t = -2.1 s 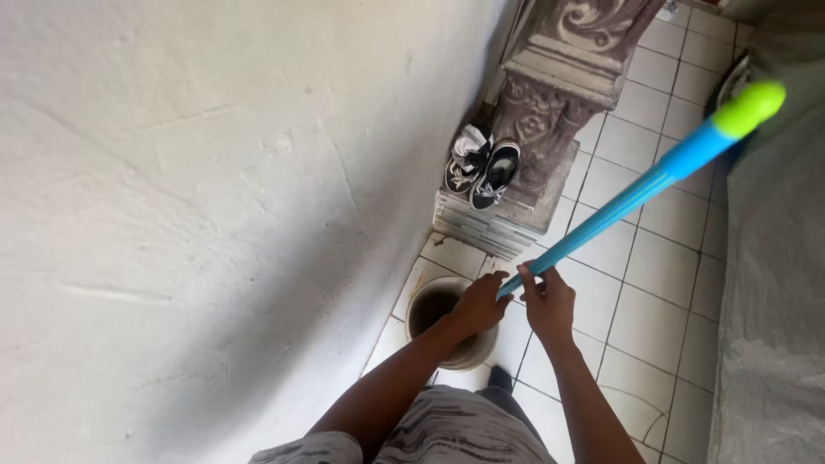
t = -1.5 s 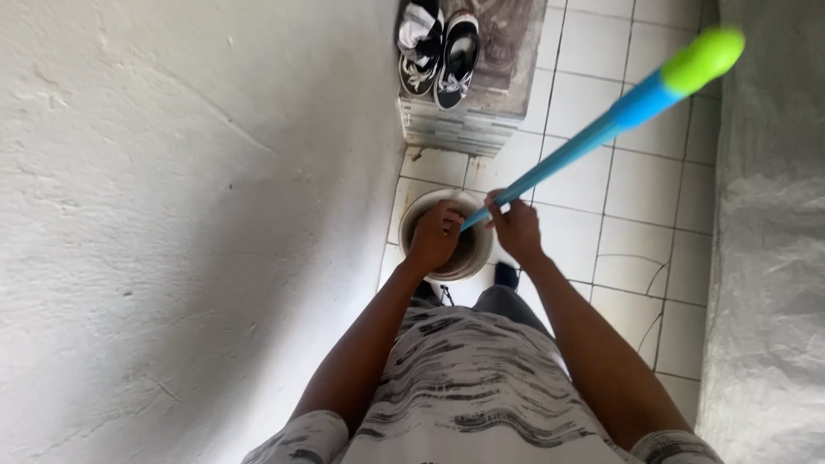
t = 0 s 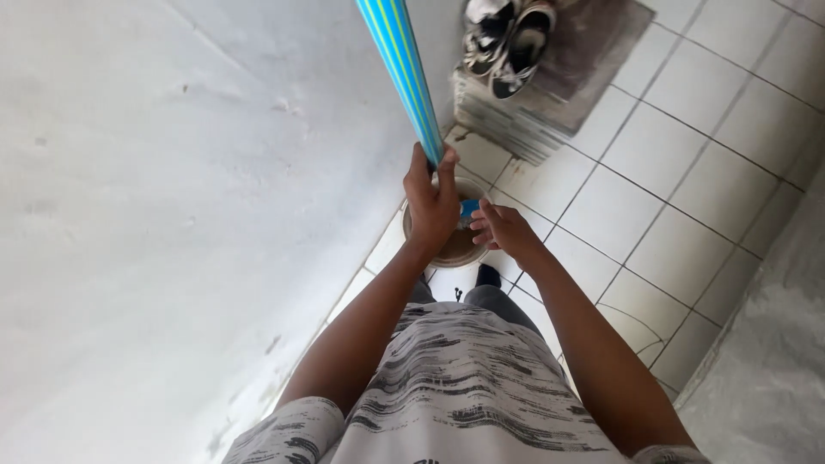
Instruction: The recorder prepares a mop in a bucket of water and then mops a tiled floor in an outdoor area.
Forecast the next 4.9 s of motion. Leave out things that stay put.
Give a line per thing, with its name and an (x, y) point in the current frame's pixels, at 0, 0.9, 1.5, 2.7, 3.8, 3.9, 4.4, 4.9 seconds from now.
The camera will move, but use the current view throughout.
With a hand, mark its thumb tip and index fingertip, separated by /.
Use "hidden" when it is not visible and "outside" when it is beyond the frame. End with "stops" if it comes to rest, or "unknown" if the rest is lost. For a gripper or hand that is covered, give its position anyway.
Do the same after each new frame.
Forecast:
blue-handled string mop: (425, 135) (369, 255) (393, 322) (433, 281) (431, 279) (431, 276) (438, 260) (450, 253)
left hand: (448, 153)/(447, 156) (346, 247)/(347, 238) (438, 230)/(427, 241) (448, 226)/(452, 239) (448, 219)/(446, 234) (448, 217)/(446, 230) (446, 219)/(450, 232) (434, 217)/(449, 226)
right hand: (484, 197)/(473, 216) (425, 212)/(426, 214) (437, 237)/(429, 241) (443, 240)/(441, 241) (481, 218)/(460, 220) (480, 216)/(461, 218) (476, 208)/(452, 203) (477, 205)/(452, 200)

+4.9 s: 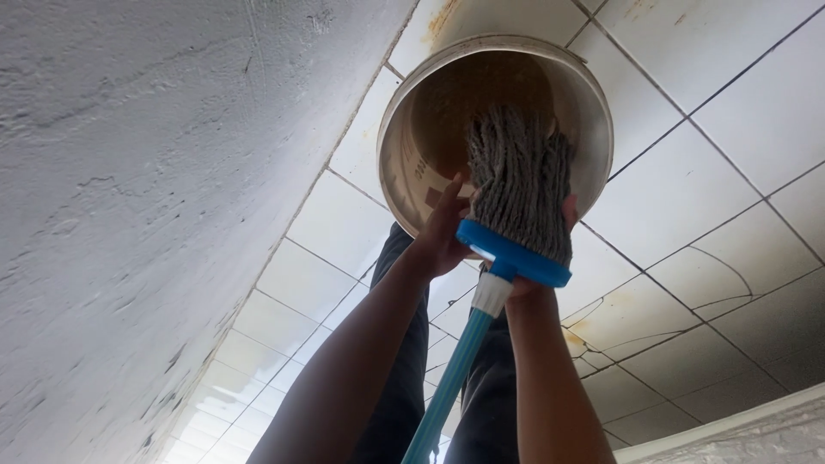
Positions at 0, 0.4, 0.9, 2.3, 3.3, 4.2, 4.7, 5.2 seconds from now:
blue-handled string mop: (486, 307) (484, 330) (474, 337) (457, 306) (464, 306) (482, 328) (457, 314) (458, 312)
left hand: (457, 181)/(490, 199) (451, 148)/(510, 165) (494, 154)/(515, 153) (510, 165)/(476, 124) (502, 153)/(438, 143) (473, 121)/(501, 128) (514, 163)/(483, 136) (513, 167)/(496, 155)
right hand: (582, 203)/(513, 164) (566, 222)/(477, 187) (541, 242)/(501, 207) (477, 222)/(471, 220) (495, 218)/(485, 214) (519, 227)/(470, 219) (459, 225)/(454, 231) (459, 225)/(464, 229)

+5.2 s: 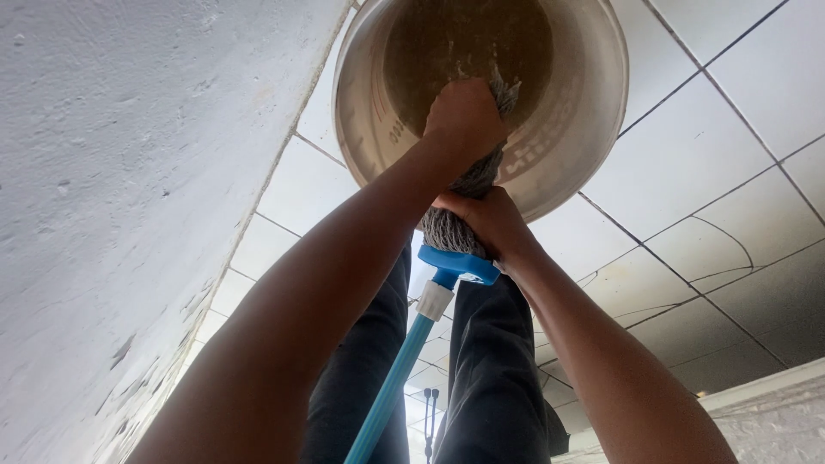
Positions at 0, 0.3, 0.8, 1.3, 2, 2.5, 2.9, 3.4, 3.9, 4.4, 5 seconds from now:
blue-handled string mop: (434, 300) (432, 306) (437, 298) (444, 304) (454, 322) (448, 316) (474, 324) (483, 336) (490, 409) outside outside
left hand: (500, 127)/(480, 112) (494, 127)/(476, 115) (500, 128)/(477, 113) (513, 125)/(479, 101) (522, 162)/(506, 116) (513, 131)/(491, 127) (531, 123)/(519, 107) (522, 112)/(498, 85) (546, 210)/(468, 131) outside/(489, 379) outside
right hand: (434, 198)/(443, 203) (433, 209)/(439, 210) (436, 196)/(448, 183) (451, 204)/(447, 204) (442, 234)/(456, 211) (436, 229)/(454, 207) (465, 240)/(476, 223) (488, 243)/(489, 223) (527, 267)/(500, 230) (657, 418)/(585, 335) outside

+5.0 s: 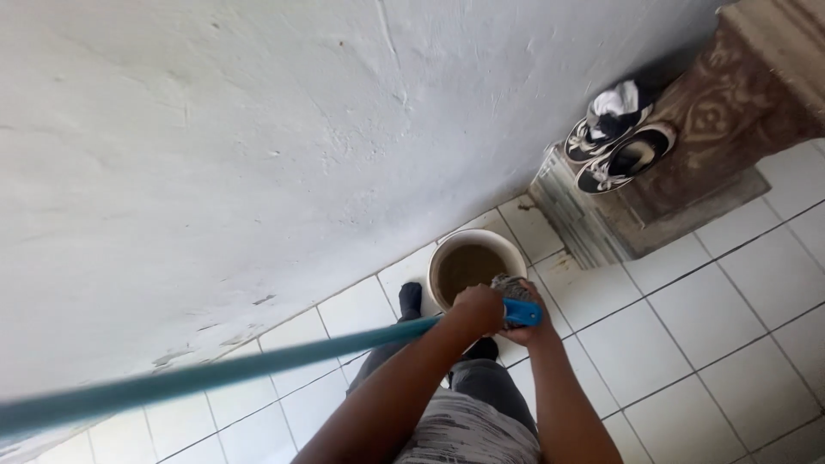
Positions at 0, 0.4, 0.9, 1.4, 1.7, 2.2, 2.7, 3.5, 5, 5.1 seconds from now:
blue-handled string mop: (374, 338) (390, 261) (479, 211) (678, 248) (746, 433) outside outside outside hidden hidden
left hand: (493, 335)/(490, 314) (512, 297)/(512, 288) (587, 324)/(584, 307) (696, 434)/(726, 438) outside outside outside outside outside outside
right hand: (525, 280)/(502, 280) (552, 289)/(514, 311) (545, 327)/(583, 290) (607, 374)/(648, 363) (609, 453)/(642, 463) outside outside outside unknown

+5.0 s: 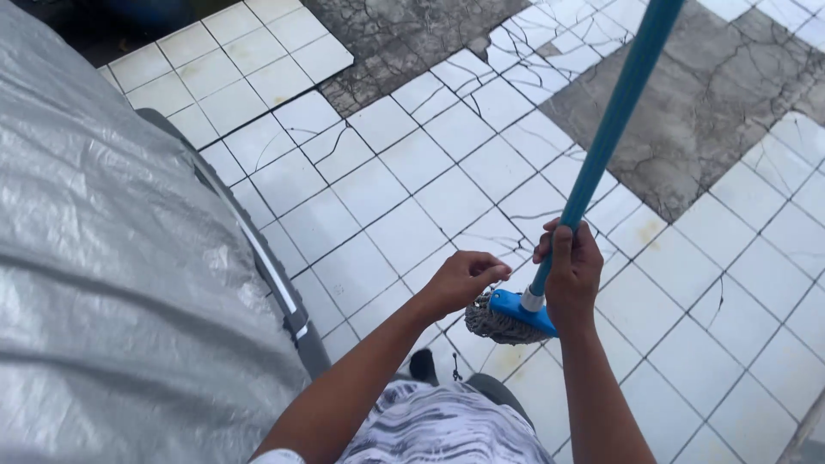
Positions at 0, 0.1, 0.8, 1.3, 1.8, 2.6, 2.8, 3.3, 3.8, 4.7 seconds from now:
blue-handled string mop: (590, 178) (571, 129) outside outside outside outside outside outside outside outside
left hand: (506, 272)/(512, 270) (481, 227)/(484, 231) outside outside outside outside outside outside outside outside
right hand: (563, 228)/(546, 230) (545, 172)/(531, 178) outside outside outside outside outside outside outside outside

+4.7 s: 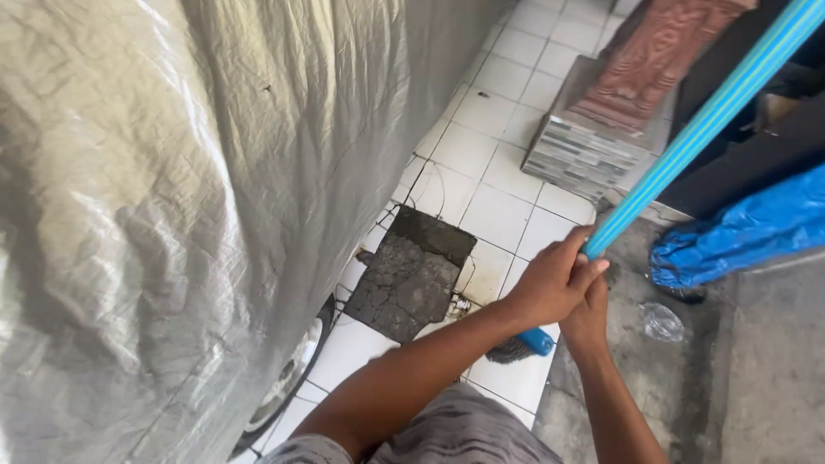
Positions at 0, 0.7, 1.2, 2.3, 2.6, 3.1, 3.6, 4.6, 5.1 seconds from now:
blue-handled string mop: (632, 206) outside outside outside outside outside outside outside outside
left hand: (606, 268)/(597, 231) outside outside outside outside outside outside outside outside
right hand: (570, 263)/(559, 262) (573, 26)/(569, 14) outside outside outside outside outside outside outside

